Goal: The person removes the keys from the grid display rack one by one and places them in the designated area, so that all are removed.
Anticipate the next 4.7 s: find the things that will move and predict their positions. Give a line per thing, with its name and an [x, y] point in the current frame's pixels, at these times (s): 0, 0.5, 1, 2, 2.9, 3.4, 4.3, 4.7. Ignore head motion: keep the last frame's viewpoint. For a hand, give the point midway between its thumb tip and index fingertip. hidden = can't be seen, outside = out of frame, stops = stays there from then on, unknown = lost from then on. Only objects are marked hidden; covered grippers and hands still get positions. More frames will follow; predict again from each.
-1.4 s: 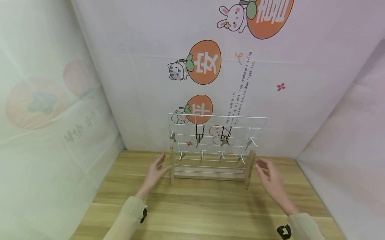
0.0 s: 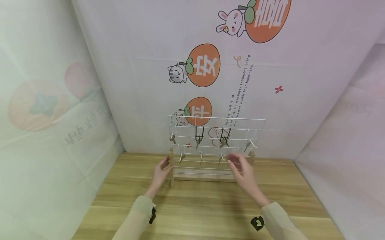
right hand: [232, 159] [223, 156] [215, 152] [202, 148] [196, 149] [190, 149] [181, 143] [179, 140]

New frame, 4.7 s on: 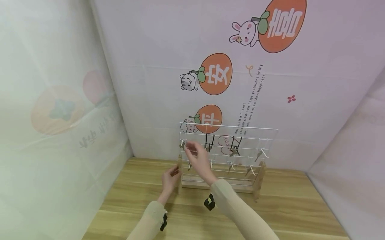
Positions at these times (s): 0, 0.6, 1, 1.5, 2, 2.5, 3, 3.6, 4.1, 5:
silver key on a ring: [183, 145] [183, 145] [182, 147] [182, 149] [181, 149] [180, 152] [182, 157] [188, 165] [192, 177] [196, 199]
right hand: [189, 146] [188, 144] [186, 144] [186, 145] [185, 147] [186, 148] [189, 153] [194, 162] [199, 174] [203, 195]

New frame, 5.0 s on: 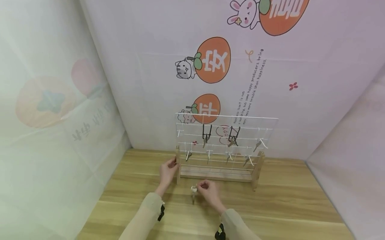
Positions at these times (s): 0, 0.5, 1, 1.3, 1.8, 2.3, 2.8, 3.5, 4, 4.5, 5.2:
right hand: [201, 187] [199, 190] [198, 191] [198, 191] [198, 191] [197, 191] [197, 191] [198, 191] [202, 182] [208, 166] [214, 147]

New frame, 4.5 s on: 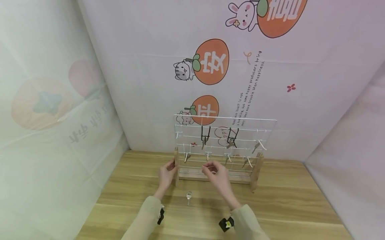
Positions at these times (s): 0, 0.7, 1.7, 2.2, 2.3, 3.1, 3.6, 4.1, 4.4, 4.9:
right hand: [206, 168] [212, 149] [212, 140] [210, 140] [211, 140] [211, 142] [210, 143] [211, 144] stops

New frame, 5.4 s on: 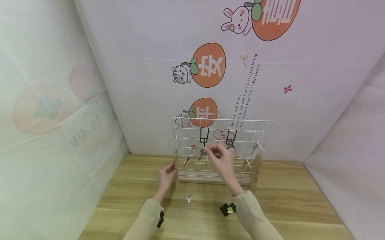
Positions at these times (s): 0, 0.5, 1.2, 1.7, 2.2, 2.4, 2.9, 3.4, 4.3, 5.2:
silver key on a ring: [202, 153] [203, 158] [203, 175] [203, 184] [203, 190] [202, 192] [199, 195] [198, 198] stops
right hand: [210, 150] [211, 154] [209, 171] [208, 180] [208, 186] [207, 188] [205, 191] [203, 194] stops

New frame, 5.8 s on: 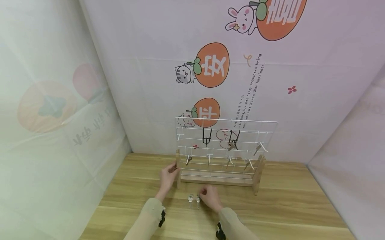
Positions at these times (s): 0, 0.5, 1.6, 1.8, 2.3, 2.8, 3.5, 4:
right hand: [204, 195] [203, 195] [212, 191] [216, 189] [228, 179] [237, 164] [241, 148] [242, 145]

